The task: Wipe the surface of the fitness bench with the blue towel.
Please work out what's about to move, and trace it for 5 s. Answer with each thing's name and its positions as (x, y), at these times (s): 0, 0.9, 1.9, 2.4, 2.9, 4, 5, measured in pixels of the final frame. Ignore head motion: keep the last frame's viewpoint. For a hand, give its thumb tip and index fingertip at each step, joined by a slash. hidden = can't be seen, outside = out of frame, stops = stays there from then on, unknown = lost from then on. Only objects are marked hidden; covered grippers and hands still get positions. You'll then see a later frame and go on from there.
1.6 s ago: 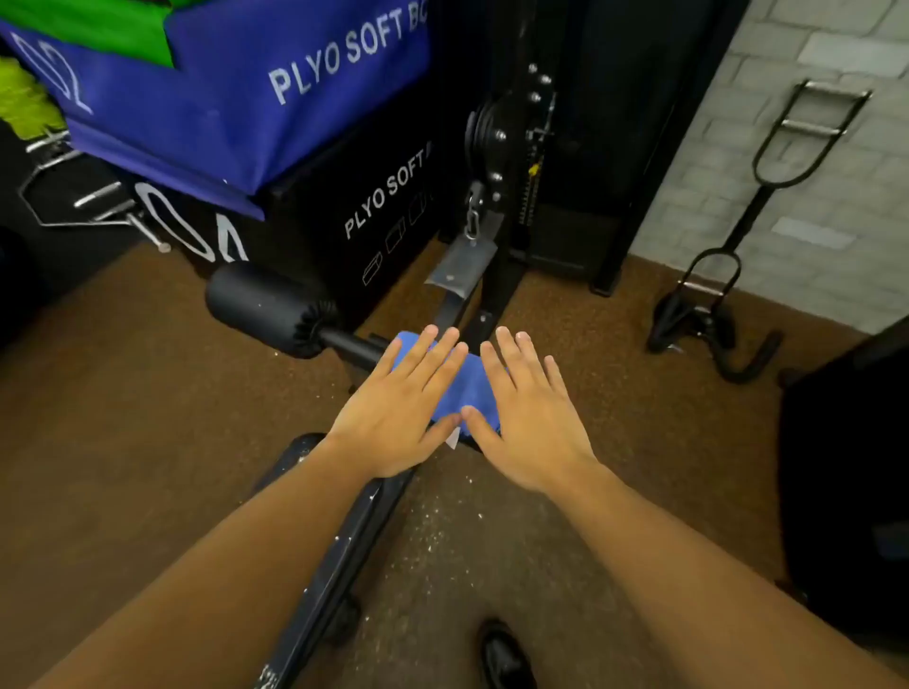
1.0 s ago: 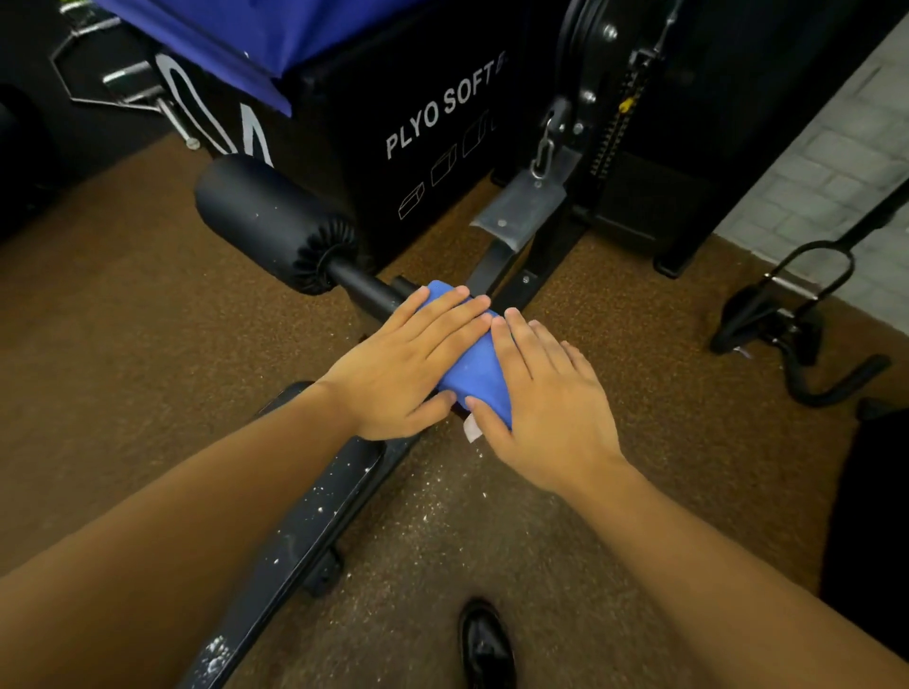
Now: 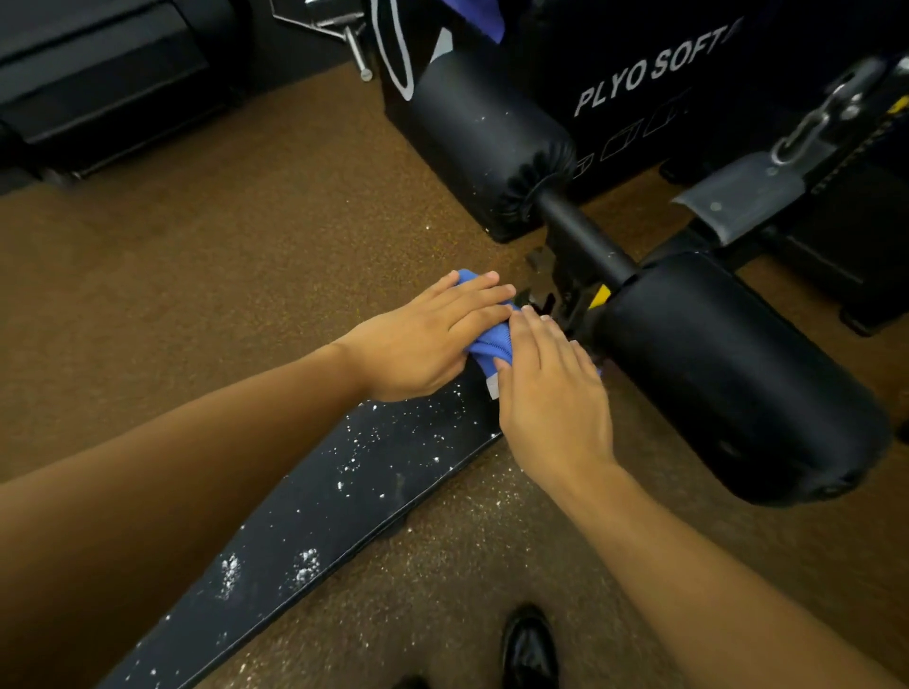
blue towel: (500, 335) (456, 378) (452, 373) (462, 381) (480, 385) (475, 394) (465, 404)
left hand: (463, 349)/(504, 306) (438, 409)/(443, 353) (370, 439)/(329, 407) stops
right hand: (503, 370)/(524, 318) (454, 407)/(460, 360) (439, 382)/(432, 341) (455, 400)/(456, 357) (466, 401)/(466, 359) (456, 394)/(454, 351) (437, 413)/(427, 367)

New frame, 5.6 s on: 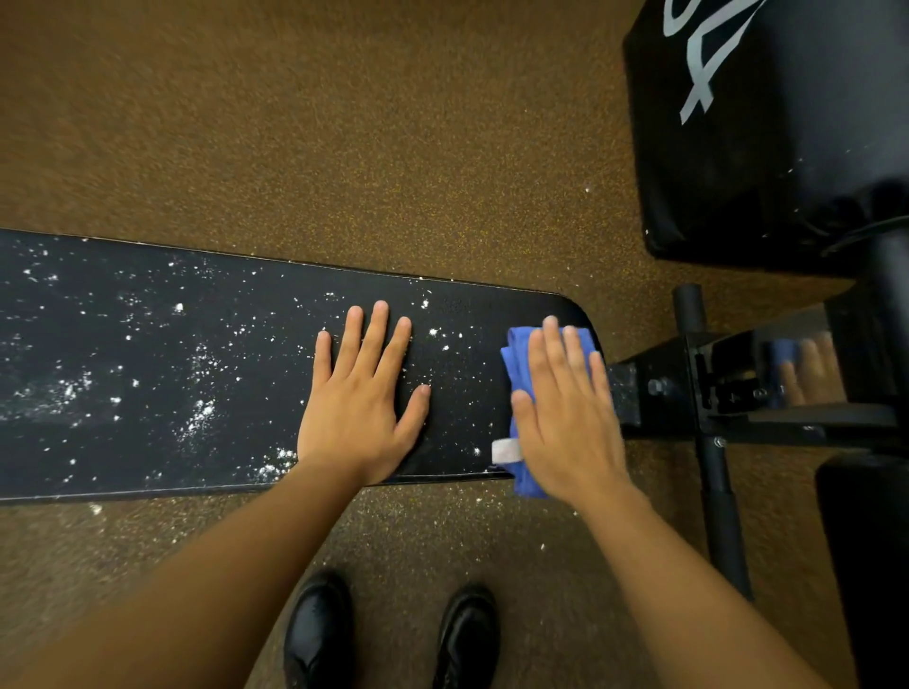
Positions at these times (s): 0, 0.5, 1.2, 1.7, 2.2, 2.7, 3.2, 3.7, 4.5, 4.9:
blue towel: (551, 408) (532, 386) (539, 371) (544, 371) (531, 363) (533, 363) (526, 364) (507, 362) (497, 365) (502, 391)
left hand: (423, 383)/(401, 317) (423, 383)/(402, 320) (423, 383)/(401, 317) (423, 382)/(401, 317) (422, 382)/(400, 317) (421, 382)/(399, 317) (418, 382)/(400, 318) (357, 378)/(338, 311) stops
right hand: (524, 392)/(543, 332) (515, 376)/(534, 318) (508, 334)/(549, 285) (518, 332)/(560, 287) (502, 326)/(540, 277) (505, 322)/(544, 274) (497, 324)/(535, 275) (467, 352)/(500, 294) (471, 337)/(508, 289) (479, 376)/(512, 323)

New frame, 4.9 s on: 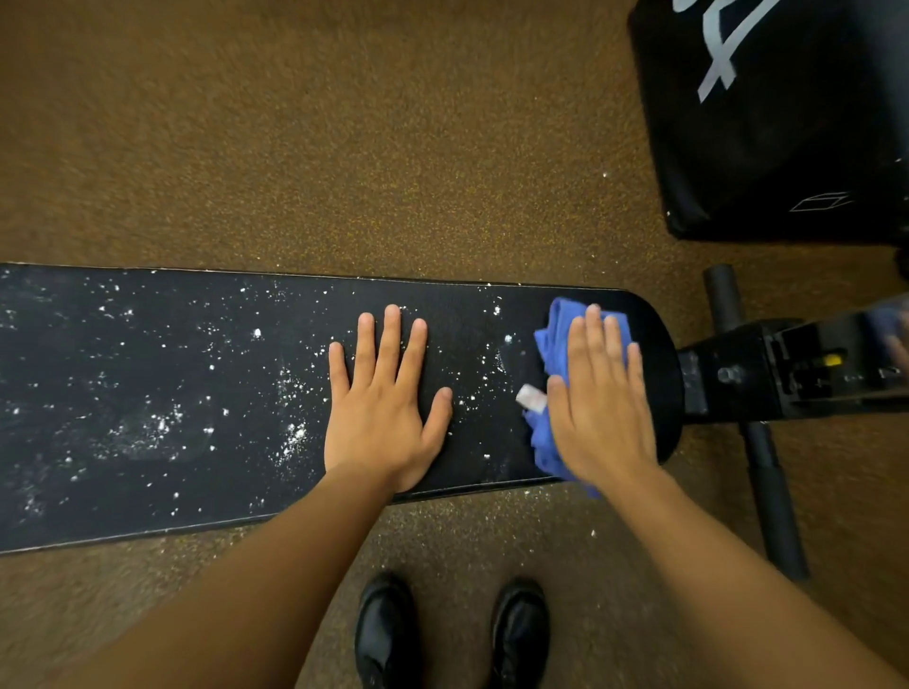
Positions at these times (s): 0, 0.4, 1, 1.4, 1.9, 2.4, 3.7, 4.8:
blue towel: (582, 391) (558, 414) (566, 382) (551, 413) (551, 413) (558, 401) (490, 360) (541, 413)
right hand: (559, 378)/(584, 323) (537, 421)/(550, 355) (545, 366)/(565, 309) (529, 418)/(542, 355) (527, 420)/(534, 352) (532, 402)/(546, 340) (459, 343)/(469, 289) (516, 421)/(520, 355)

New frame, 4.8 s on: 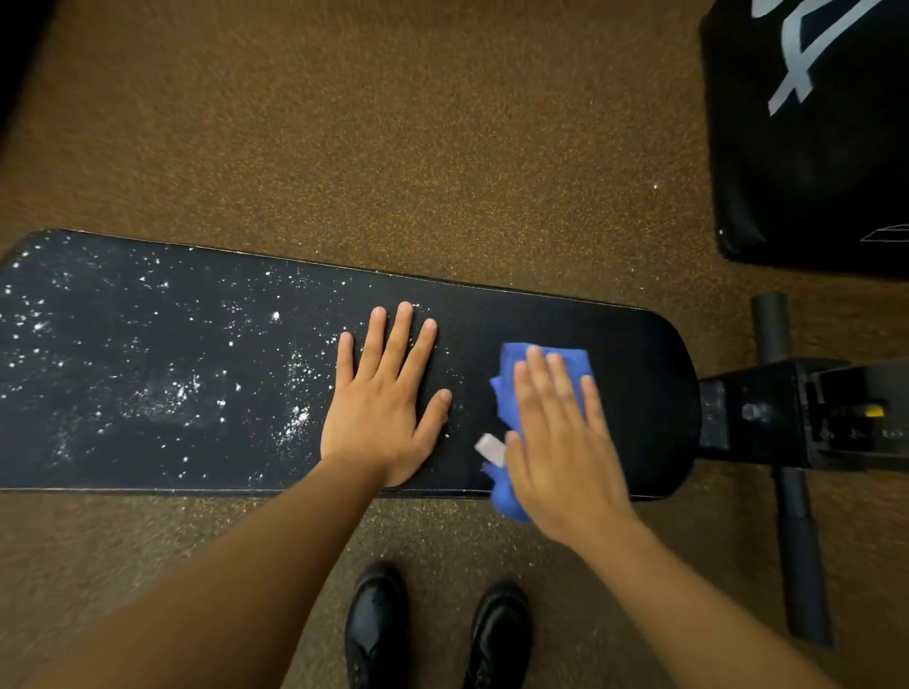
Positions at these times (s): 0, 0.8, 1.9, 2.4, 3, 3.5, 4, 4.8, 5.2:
blue towel: (543, 428) (513, 396) (461, 432) (438, 429) (485, 413) (461, 419) (470, 425) (423, 361) (458, 355)
left hand: (443, 387)/(424, 321) (439, 388)/(425, 319) (357, 382)/(345, 317) stops
right hand: (515, 432)/(528, 366) (484, 373)/(511, 315) (441, 438)/(454, 369) (414, 433)/(427, 364) (463, 408)/(483, 343) (440, 418)/(452, 353) (448, 428)/(465, 360) (391, 338)/(420, 281) (424, 317)/(459, 267)

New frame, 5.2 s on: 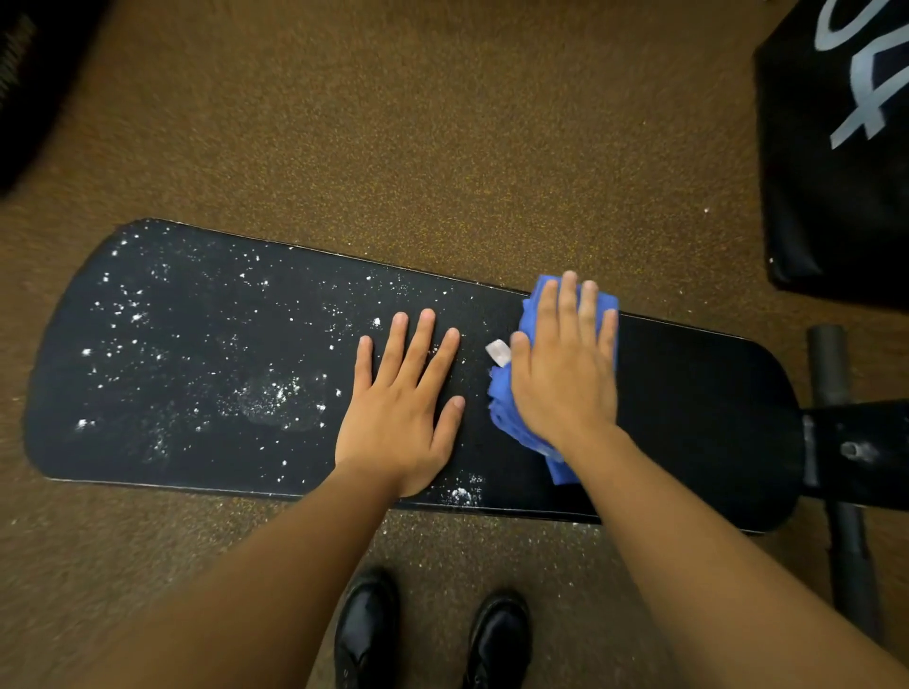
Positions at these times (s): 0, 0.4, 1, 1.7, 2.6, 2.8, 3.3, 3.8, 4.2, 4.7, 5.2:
blue towel: (557, 374) (589, 399) (537, 373) (525, 436) (530, 386) (502, 377) (489, 360) (474, 368) (501, 421) (489, 434) (424, 440)
left hand: (455, 393)/(446, 330) (455, 393)/(446, 329) (453, 393)/(446, 330) (452, 394)/(447, 332) (352, 375)/(342, 309) (348, 377)/(339, 314) stops
right hand: (526, 333)/(562, 284) (562, 363)/(596, 310) (513, 339)/(547, 286) (490, 426)/(505, 363) (493, 358)/(539, 306) (467, 350)/(505, 298) (464, 326)/(503, 286) (451, 341)/(484, 289) (480, 405)/(509, 348) (474, 435)/(490, 371) (406, 450)/(420, 380)

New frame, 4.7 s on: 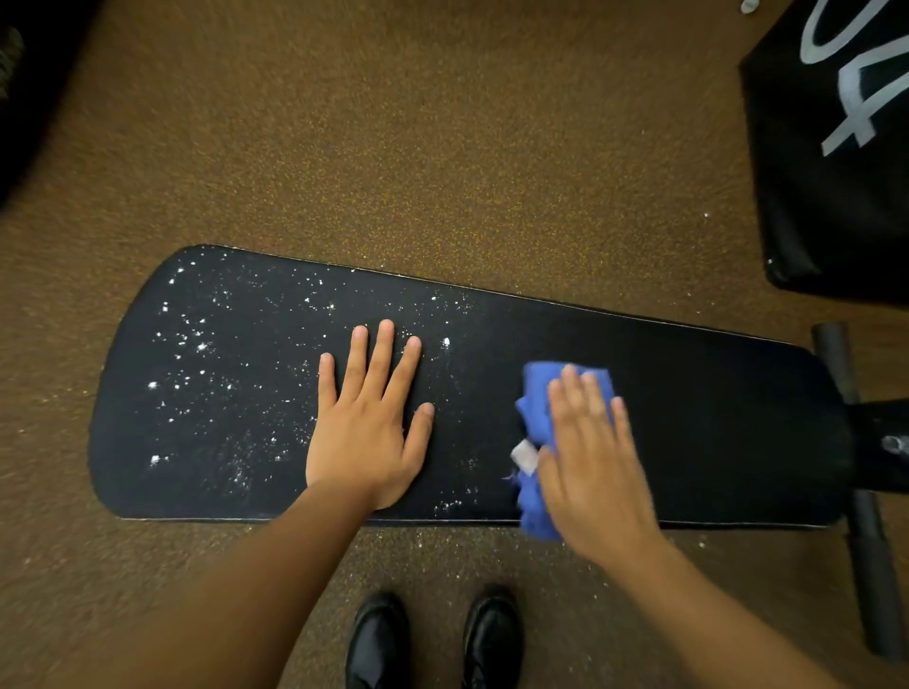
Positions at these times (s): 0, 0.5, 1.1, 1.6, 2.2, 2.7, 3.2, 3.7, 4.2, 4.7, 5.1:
blue towel: (565, 448) (505, 457) (526, 478) (506, 454) (514, 463) (500, 443) (490, 415) (520, 384) (512, 380) (488, 406) (439, 385)
left hand: (424, 401)/(409, 337) (423, 403)/(408, 341) (422, 402)/(408, 340) (421, 403)/(407, 340) (423, 403)/(408, 340) (422, 404)/(407, 341) (421, 404)/(408, 341) (420, 403)/(406, 340) (421, 403)/(409, 339) (334, 385)/(321, 319) (325, 387)/(311, 324)
right hand: (551, 450)/(558, 385) (488, 468)/(493, 397) (513, 496)/(516, 422) (481, 461)/(494, 391) (491, 467)/(503, 401) (475, 445)/(490, 376) (461, 396)/(484, 337) (498, 355)/(525, 307) (492, 352)/(518, 302) (443, 390)/(488, 336) (407, 362)/(441, 314)

